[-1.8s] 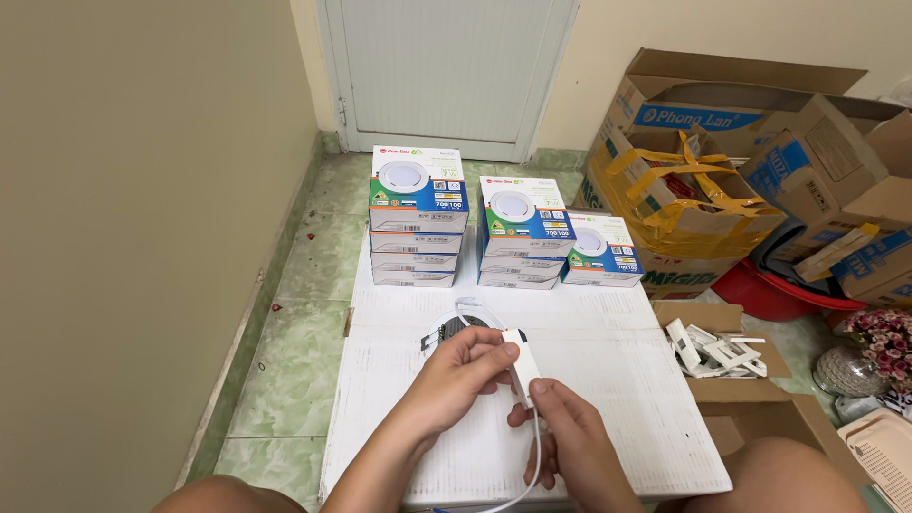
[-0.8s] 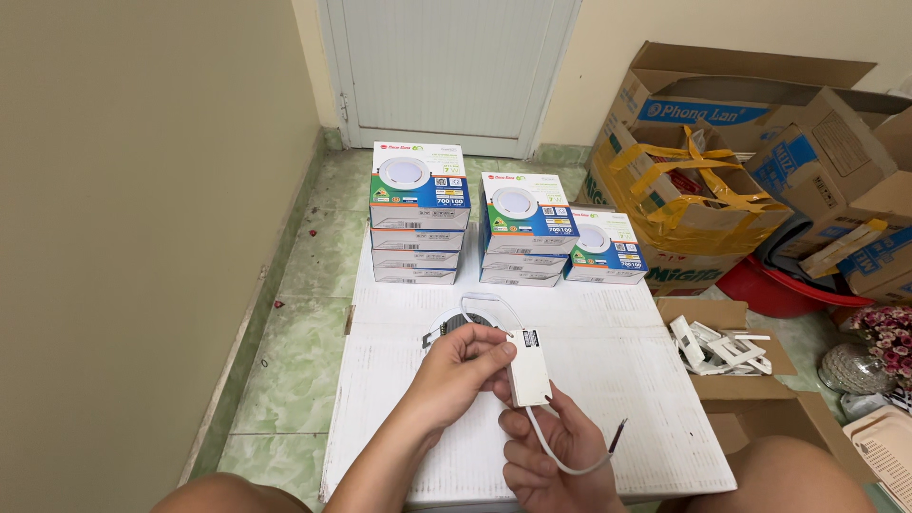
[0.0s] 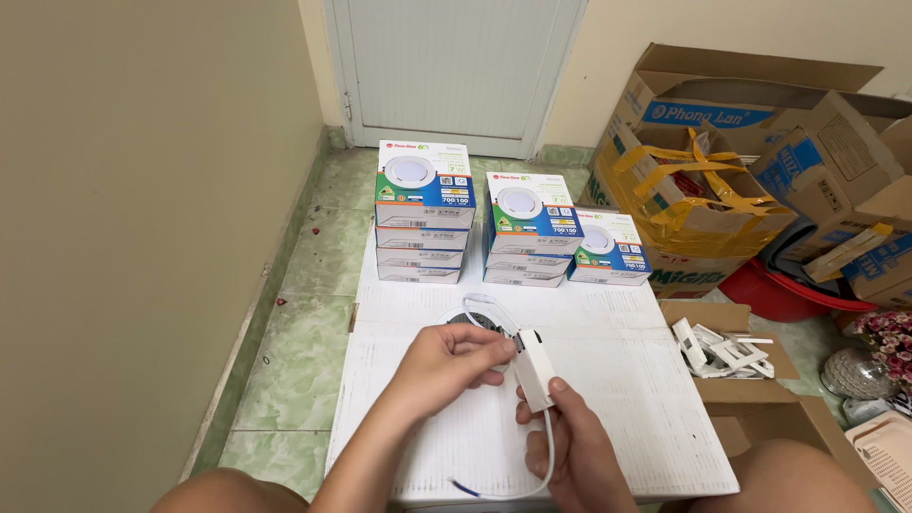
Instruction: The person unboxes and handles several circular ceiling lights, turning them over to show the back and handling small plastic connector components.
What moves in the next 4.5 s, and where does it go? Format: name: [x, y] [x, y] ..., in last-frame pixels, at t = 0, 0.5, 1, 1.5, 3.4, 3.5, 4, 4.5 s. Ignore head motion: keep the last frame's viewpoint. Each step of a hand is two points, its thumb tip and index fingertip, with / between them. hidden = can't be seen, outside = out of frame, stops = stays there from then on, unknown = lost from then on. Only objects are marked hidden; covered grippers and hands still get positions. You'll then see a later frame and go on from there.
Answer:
round white ceiling downlight: [467, 322] [467, 322] [467, 322] [467, 322] [467, 322] [467, 322] [467, 322] [480, 343]
white LED driver with cable: [533, 369] [525, 369] [522, 365] [518, 358] [490, 349] [495, 349] [496, 354] [523, 314]
left hand: [509, 347]/[509, 345] [519, 357]/[511, 353] [523, 352]/[512, 354] [515, 343]/[507, 347] [480, 333]/[510, 322] [490, 329]/[510, 324] [503, 323]/[494, 328] [478, 317]/[475, 309]
right hand: [557, 381]/[516, 389] [535, 390]/[526, 409] [516, 406]/[535, 390] [521, 399]/[524, 381] unknown

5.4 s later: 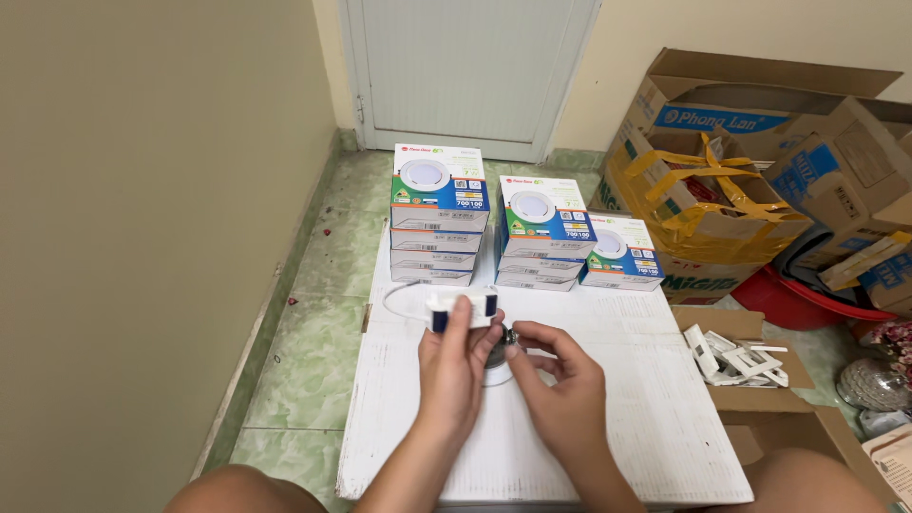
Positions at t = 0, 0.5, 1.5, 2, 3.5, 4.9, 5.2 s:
round white ceiling downlight: [497, 355] [497, 355] [490, 334] [527, 327] [568, 380] [563, 370] [558, 366]
white LED driver with cable: [463, 309] [450, 314] [493, 370] [494, 362] [520, 362] [507, 353] [501, 350]
left hand: [463, 303]/[474, 300] [427, 302]/[465, 302] [507, 374]/[500, 350] [520, 360]/[490, 352] [544, 375]/[533, 326] [536, 360]/[521, 303] [532, 353]/[509, 295]
right hand: [512, 351]/[517, 328] [537, 360]/[527, 343] [500, 317]/[491, 306] [557, 338]/[543, 300] [606, 343]/[598, 324] [596, 364]/[583, 340] [589, 374]/[577, 349]

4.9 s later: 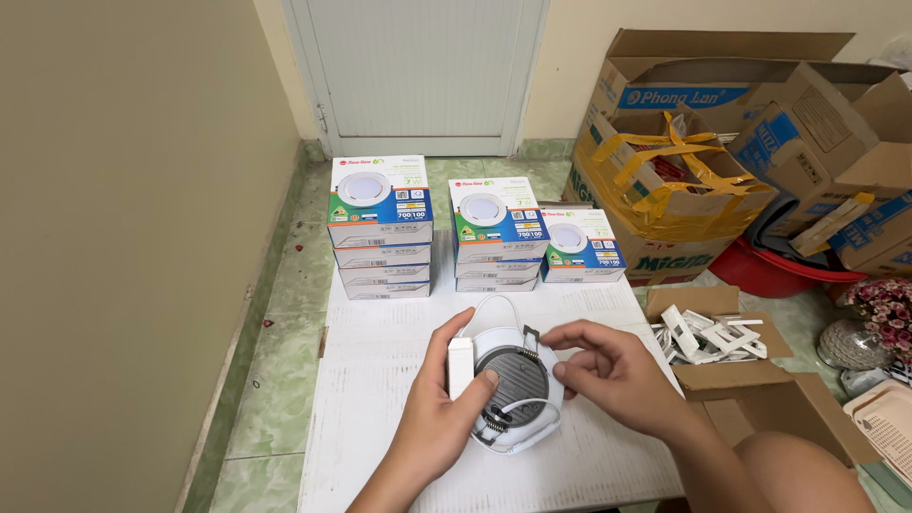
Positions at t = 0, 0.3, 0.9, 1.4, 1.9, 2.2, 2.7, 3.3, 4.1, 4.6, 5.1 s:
round white ceiling downlight: [510, 385] [505, 381] [506, 379] [479, 354] [477, 352] [478, 354] [482, 349] [479, 349] [488, 347] [506, 362] [618, 314]
white LED driver with cable: [460, 368] [454, 365] [454, 365] [427, 355] [428, 357] [432, 362] [440, 376] [439, 378] [443, 367] [458, 365] [572, 305]
left hand: [489, 373]/[473, 313] [484, 366]/[460, 306] [485, 368]/[457, 305] [454, 352]/[431, 312] [454, 349]/[430, 315] [459, 353]/[426, 323] [470, 367]/[426, 334] [469, 368]/[425, 335] [472, 358]/[434, 325] [465, 353]/[457, 323] [541, 279]/[542, 266]
right hand: [557, 366]/[544, 343] [552, 377]/[539, 353] [553, 368]/[546, 363] [547, 374]/[544, 377] [529, 388]/[520, 330] [517, 378]/[519, 335] [521, 373]/[518, 357] [517, 377]/[529, 351] [524, 373]/[536, 346] [536, 370]/[536, 334] [652, 329]/[648, 291]

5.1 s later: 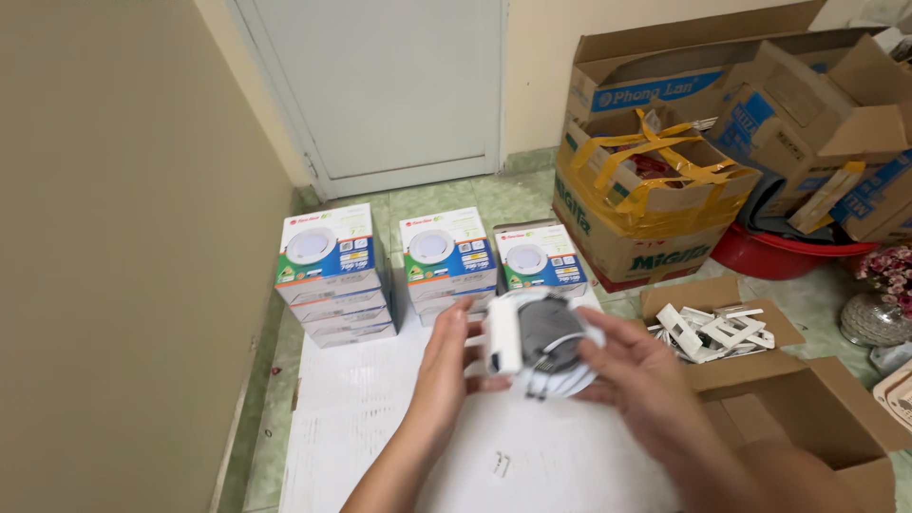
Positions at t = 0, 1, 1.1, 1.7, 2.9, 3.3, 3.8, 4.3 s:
round white ceiling downlight: [550, 339] [703, 276] [700, 277] [634, 292] [562, 304] [459, 313] [436, 344] [420, 370]
white LED driver with cable: [503, 336] [668, 246] [665, 247] [601, 271] [520, 303] [409, 330] [391, 351] [374, 381]
white and blue downlight box: [542, 261] [570, 322] [571, 331] [586, 360] [516, 422] [455, 405] [431, 401] [425, 412]
left hand: [463, 316]/[475, 299] [608, 387]/[562, 283] [604, 404]/[555, 289] [615, 362]/[566, 300] [485, 348]/[488, 331] [412, 347]/[398, 323] [387, 369]/[380, 328] [384, 401]/[379, 358]
right hand: [580, 352]/[578, 312] [740, 297]/[740, 272] [738, 299]/[738, 273] [673, 299]/[664, 275] [597, 323]/[598, 279] [489, 341]/[498, 289] [488, 340]/[477, 317] [464, 365]/[463, 352]

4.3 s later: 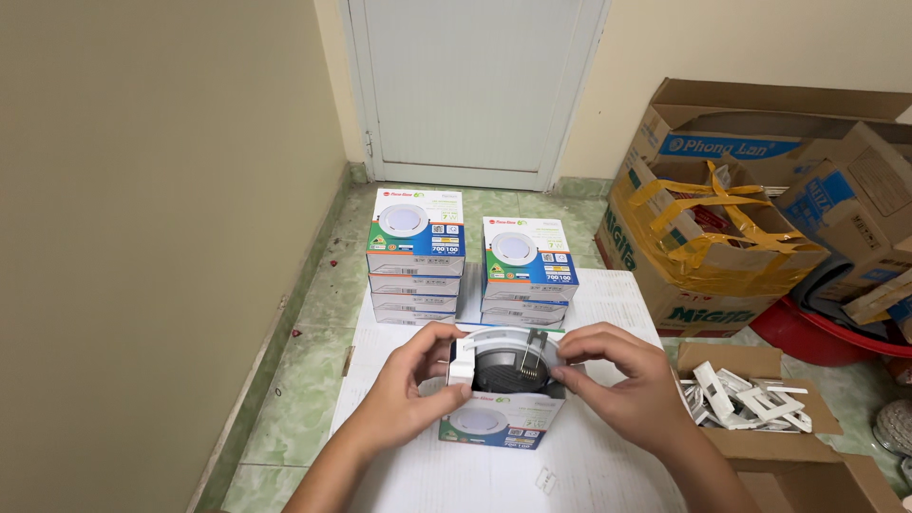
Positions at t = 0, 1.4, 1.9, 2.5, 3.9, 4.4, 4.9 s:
white and blue downlight box: [499, 408] [493, 417] [508, 423] [523, 429] [538, 416] stops
small white wire connector: [546, 480] [546, 480] [576, 449] [569, 388] [567, 335] stops
left hand: [467, 387]/[468, 344] [471, 375]/[448, 343] [482, 377]/[463, 355] [514, 384]/[510, 354] [563, 347]/[563, 316] [565, 350]/[573, 328] [572, 353]/[570, 325]
right hand: [555, 371]/[558, 357] [560, 472]/[568, 453] [571, 468]/[566, 449] [579, 376]/[551, 385] [574, 359]/[564, 333] [591, 343]/[573, 369] [581, 354]/[569, 347]

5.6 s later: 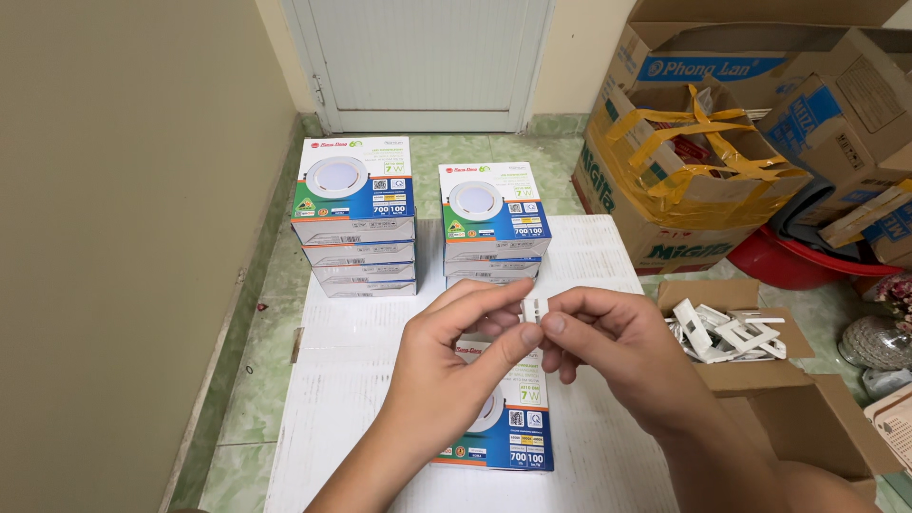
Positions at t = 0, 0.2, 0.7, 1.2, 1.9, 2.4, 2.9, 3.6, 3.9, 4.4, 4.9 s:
left hand: [532, 331]/[531, 283] [528, 325]/[530, 300] [530, 328]/[536, 304] [529, 329]/[532, 294] [528, 330]/[535, 292] [523, 327]/[522, 293] [524, 330]/[520, 300] [520, 330]/[514, 302] [517, 329]/[516, 303] [516, 326]/[509, 309] [520, 329]/[508, 310]
right hand: [548, 322]/[540, 338] [543, 324]/[534, 328] [554, 315]/[536, 336] [547, 327]/[536, 321] [537, 345]/[533, 297] [525, 341]/[529, 299] [529, 338]/[524, 297] [523, 337]/[525, 300] stops

